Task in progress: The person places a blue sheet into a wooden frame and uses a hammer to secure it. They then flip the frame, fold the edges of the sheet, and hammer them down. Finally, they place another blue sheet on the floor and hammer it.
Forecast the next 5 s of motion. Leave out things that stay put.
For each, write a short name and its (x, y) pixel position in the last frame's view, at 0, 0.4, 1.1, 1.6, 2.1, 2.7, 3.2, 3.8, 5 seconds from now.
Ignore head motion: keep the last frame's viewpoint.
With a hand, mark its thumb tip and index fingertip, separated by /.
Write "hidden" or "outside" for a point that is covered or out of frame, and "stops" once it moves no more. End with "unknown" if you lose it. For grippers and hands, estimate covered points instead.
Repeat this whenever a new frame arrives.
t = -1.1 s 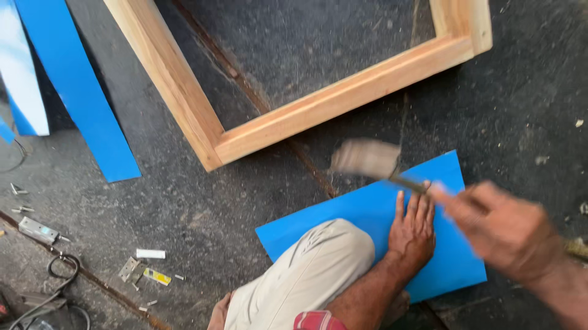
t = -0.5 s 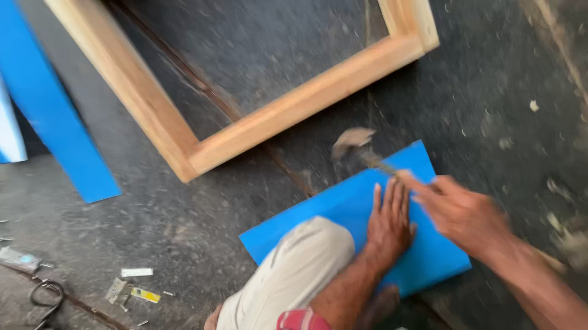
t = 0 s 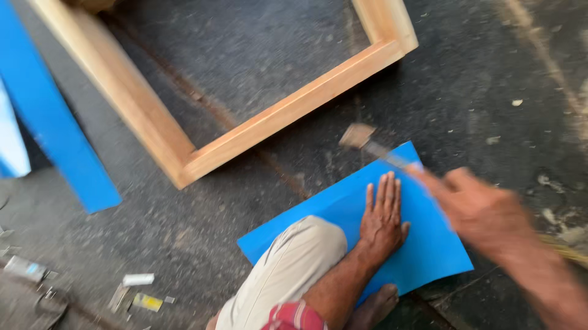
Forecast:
claw hammer: (423, 174) (446, 187) (464, 200) (472, 171) (435, 188) (383, 196) (286, 255) (227, 282) (297, 201)
left hand: (409, 220)/(397, 179) (411, 222)/(403, 179) (411, 233)/(424, 188) (411, 233)/(423, 188) (414, 229)/(419, 187) (416, 220)/(422, 184) (249, 291)/(254, 277) outside/(214, 319) outside/(231, 328)
right hand: (442, 196)/(410, 166) (451, 202)/(424, 170) (458, 210)/(450, 182) (471, 200)/(462, 163) (439, 219)/(415, 177) (406, 224)/(370, 186) (320, 273)/(268, 251) (219, 295)/(191, 282) (328, 226)/(289, 204)

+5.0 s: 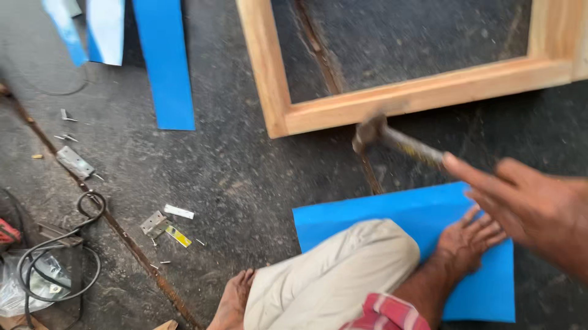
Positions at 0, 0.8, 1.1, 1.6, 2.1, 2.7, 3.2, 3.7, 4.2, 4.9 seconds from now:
claw hammer: (455, 165) (488, 199) (465, 200) (417, 184) (426, 163) (568, 174) outside outside outside hidden
left hand: (260, 299)/(257, 282) (250, 300)/(256, 281) (250, 300)/(257, 280) (251, 300)/(257, 277) (250, 295)/(258, 274) (501, 255)/(527, 216) (513, 260)/(548, 218) (514, 259)/(549, 219) (510, 256)/(550, 215) (450, 184)/(438, 167)
right hand: (478, 202)/(446, 164) (510, 237)/(475, 197) (482, 222)/(445, 187) (429, 214)/(395, 180) (442, 194)/(414, 158) (579, 213)/(548, 164) outside outside outside (446, 321)/(457, 313)

